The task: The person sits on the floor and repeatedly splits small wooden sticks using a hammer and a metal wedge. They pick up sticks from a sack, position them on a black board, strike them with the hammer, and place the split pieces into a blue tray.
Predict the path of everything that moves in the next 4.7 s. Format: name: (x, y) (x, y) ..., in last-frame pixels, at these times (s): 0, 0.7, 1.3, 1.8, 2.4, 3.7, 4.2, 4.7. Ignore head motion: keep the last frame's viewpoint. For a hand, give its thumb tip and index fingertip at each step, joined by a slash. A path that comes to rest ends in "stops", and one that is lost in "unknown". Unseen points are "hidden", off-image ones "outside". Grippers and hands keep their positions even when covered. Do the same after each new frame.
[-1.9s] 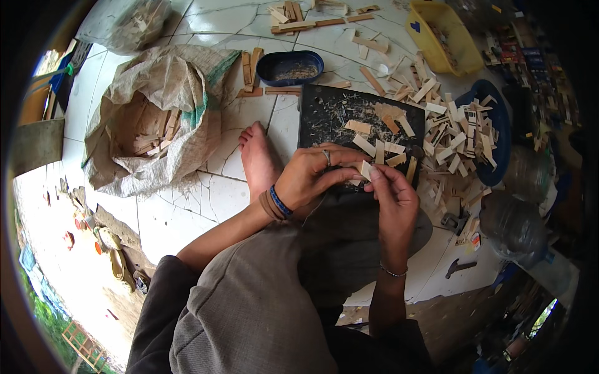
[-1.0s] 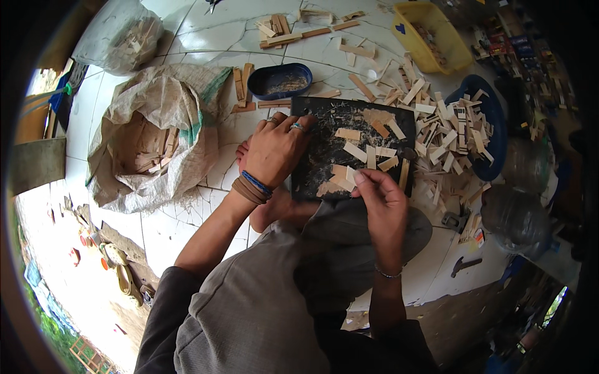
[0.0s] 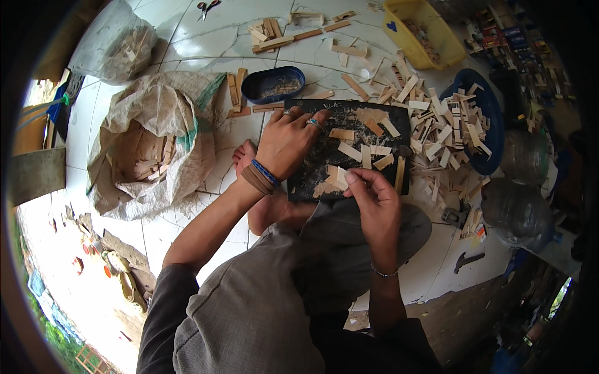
L-shaped pair of wooden slats: (342, 175) (342, 176) (345, 175) (356, 173) (356, 173) (343, 175) stops
small metal nail: hidden hidden (336, 147) (319, 148) (327, 158) (333, 173) stops
left hand: (310, 133)/(324, 110) (322, 139)/(332, 122) (324, 148)/(332, 133) (305, 154)/(318, 142) (318, 166)/(322, 152) (331, 169)/(338, 163) (325, 171)/(342, 162) (320, 173)/(337, 164)
right hand: (349, 176)/(347, 172) (350, 176)/(348, 172) (353, 176)/(351, 172) (362, 173)/(360, 169) (362, 173)/(360, 169) (352, 172)/(351, 169) (352, 173)/(351, 168) (349, 170)/(345, 168)

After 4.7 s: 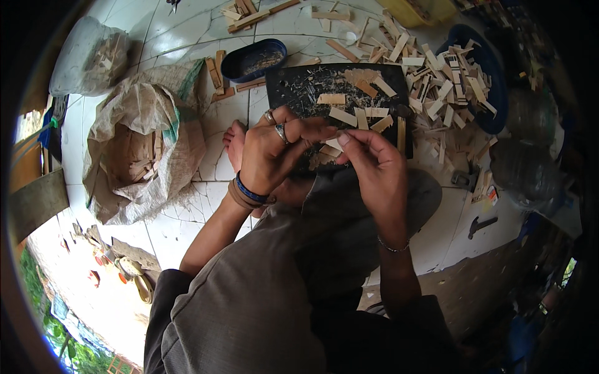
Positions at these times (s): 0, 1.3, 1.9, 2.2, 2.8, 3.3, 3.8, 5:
wooden-handled ball-peen hammer: (402, 134) (410, 139) (381, 161) (376, 166) (380, 155) (371, 94) (378, 91) (388, 152)
L-shaped pair of wooden slats: (335, 143) (350, 147) (350, 147) (347, 149) (351, 146) (349, 147) (356, 138) (355, 139)
left hand: (311, 143)/(328, 131) (325, 140)/(322, 121) (328, 140)/(316, 120) (329, 138)/(315, 122) (328, 139)/(313, 122) (332, 147)/(324, 120) (343, 151)/(338, 126) (335, 147)/(335, 130)
right hand: (343, 137)/(339, 135) (407, 184)/(411, 179) (401, 219)/(405, 186) (403, 224)/(404, 193) (395, 205)/(407, 174) (355, 140)/(357, 151) (367, 134)/(364, 149) (400, 200)/(410, 167)

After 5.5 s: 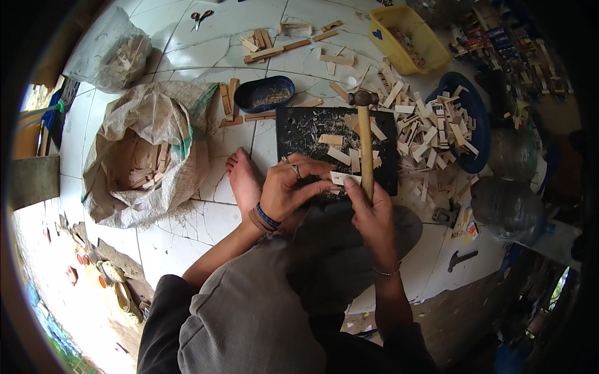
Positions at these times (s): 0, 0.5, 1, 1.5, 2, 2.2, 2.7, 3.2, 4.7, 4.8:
wooden-handled ball-peen hammer: (365, 138) (360, 129) (353, 124) (377, 151) (389, 205) (377, 200) (359, 202) (374, 194) (429, 225) (405, 215)
L-shaped pair of wooden slats: (344, 179) (348, 170) (343, 163) (343, 163) (345, 162) (345, 162) (346, 160) (326, 147) (342, 153) (342, 153)
left hand: (331, 188)/(330, 169) (329, 185)/(332, 171) (325, 184)/(330, 175) (327, 182)/(330, 175) (329, 181)/(331, 176) (329, 182)/(330, 176) (328, 181)/(329, 174) (317, 160)/(311, 126) (330, 172)/(321, 151) (330, 172)/(320, 151)
right hand: (348, 179)/(345, 186) (345, 171)/(347, 175) (341, 165)/(344, 171) (380, 200)/(392, 166) (387, 242)/(395, 217) (385, 239)/(393, 216) (377, 242)/(382, 216) (377, 239)/(390, 210) (400, 244)/(419, 220) (395, 242)/(414, 218)

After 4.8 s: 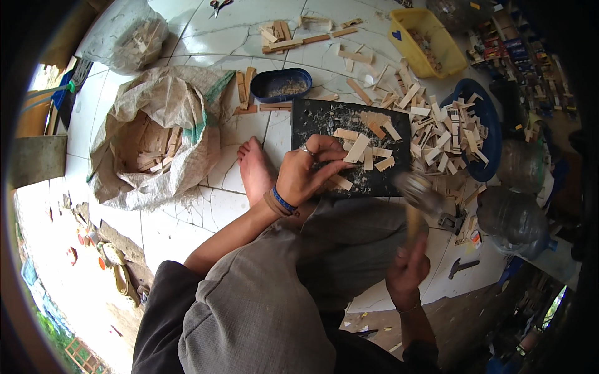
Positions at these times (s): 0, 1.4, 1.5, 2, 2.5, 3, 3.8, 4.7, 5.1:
wooden-handled ball-peen hammer: (415, 216) (439, 215) (456, 244) (381, 191) (381, 189) (414, 139) (414, 152) stops
L-shaped pair of wooden slats: (357, 149) (358, 152) (358, 151) (358, 152) (358, 151) (376, 171) (365, 179) stops
left hand: (343, 167)/(335, 145) (344, 166)/(336, 149) (344, 166)/(336, 148) (344, 167)/(336, 149) (344, 166)/(337, 149) (359, 182)/(363, 168) (355, 177)/(365, 174) stops
right hand: (403, 243)/(423, 219) (407, 246)/(431, 228) (405, 248)/(432, 230) (395, 242)/(410, 218) (386, 231)/(402, 207) (395, 173)/(377, 179) (390, 170)/(375, 178) stops

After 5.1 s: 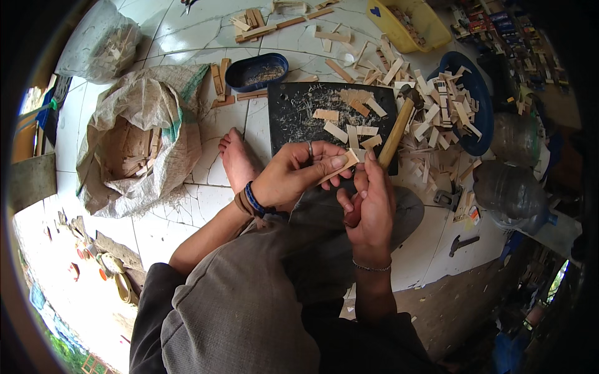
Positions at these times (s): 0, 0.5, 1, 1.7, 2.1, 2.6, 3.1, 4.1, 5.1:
wooden-handled ball-peen hammer: (398, 129) (398, 127) (396, 125) (394, 124) (394, 125) (390, 127) (397, 145) (390, 143) (390, 143)
L-shaped pair of wooden slats: (346, 163) (348, 158) (346, 156) (344, 155) (344, 155) (345, 156) (302, 120) (311, 153) (319, 157)
short pale wooden slat: (326, 165) (326, 165) (326, 165) (326, 165) (326, 165) (326, 165) (326, 165) (334, 165) (355, 165)
left hand: (338, 161)/(348, 159) (336, 164)/(343, 156) (332, 164)/(340, 154) (331, 163)/(337, 152) (331, 162)/(339, 154) (334, 172)/(336, 145) (289, 140)/(292, 124) (296, 154)/(294, 137) (324, 173)/(329, 147)
right hand: (373, 151)/(360, 162) (372, 149)/(358, 162) (368, 148)/(356, 160) (365, 145)/(355, 157) (365, 144)/(355, 158) (373, 148)/(359, 157) (393, 176)/(396, 170) (336, 176)/(339, 162) (359, 169)/(354, 156)

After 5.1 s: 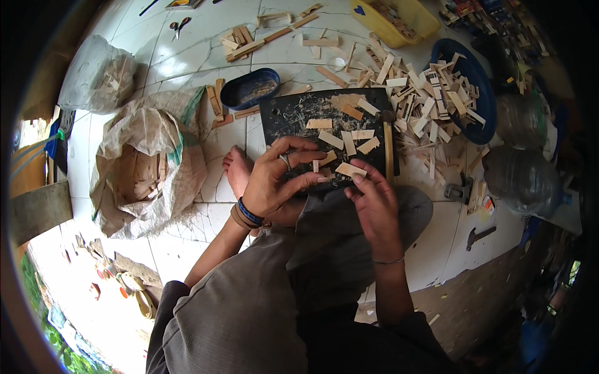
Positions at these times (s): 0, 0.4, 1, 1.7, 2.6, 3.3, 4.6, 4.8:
L-shaped pair of wooden slats: (314, 167) (326, 175) (343, 177) stops
small metal nail: hidden hidden hidden hidden hidden hidden (301, 150) (320, 166)
left hand: (321, 182)/(323, 156) (335, 189)/(334, 166) (343, 190)/(339, 171) (345, 191)/(340, 171) (307, 158)/(302, 137) (287, 123)/(294, 107) (306, 160)/(311, 142) (324, 176)/(331, 161)
right hand: (357, 175)/(352, 161) (367, 170)/(357, 157) (360, 167)/(363, 155) (361, 164)/(365, 151) (354, 168)/(363, 156) stops

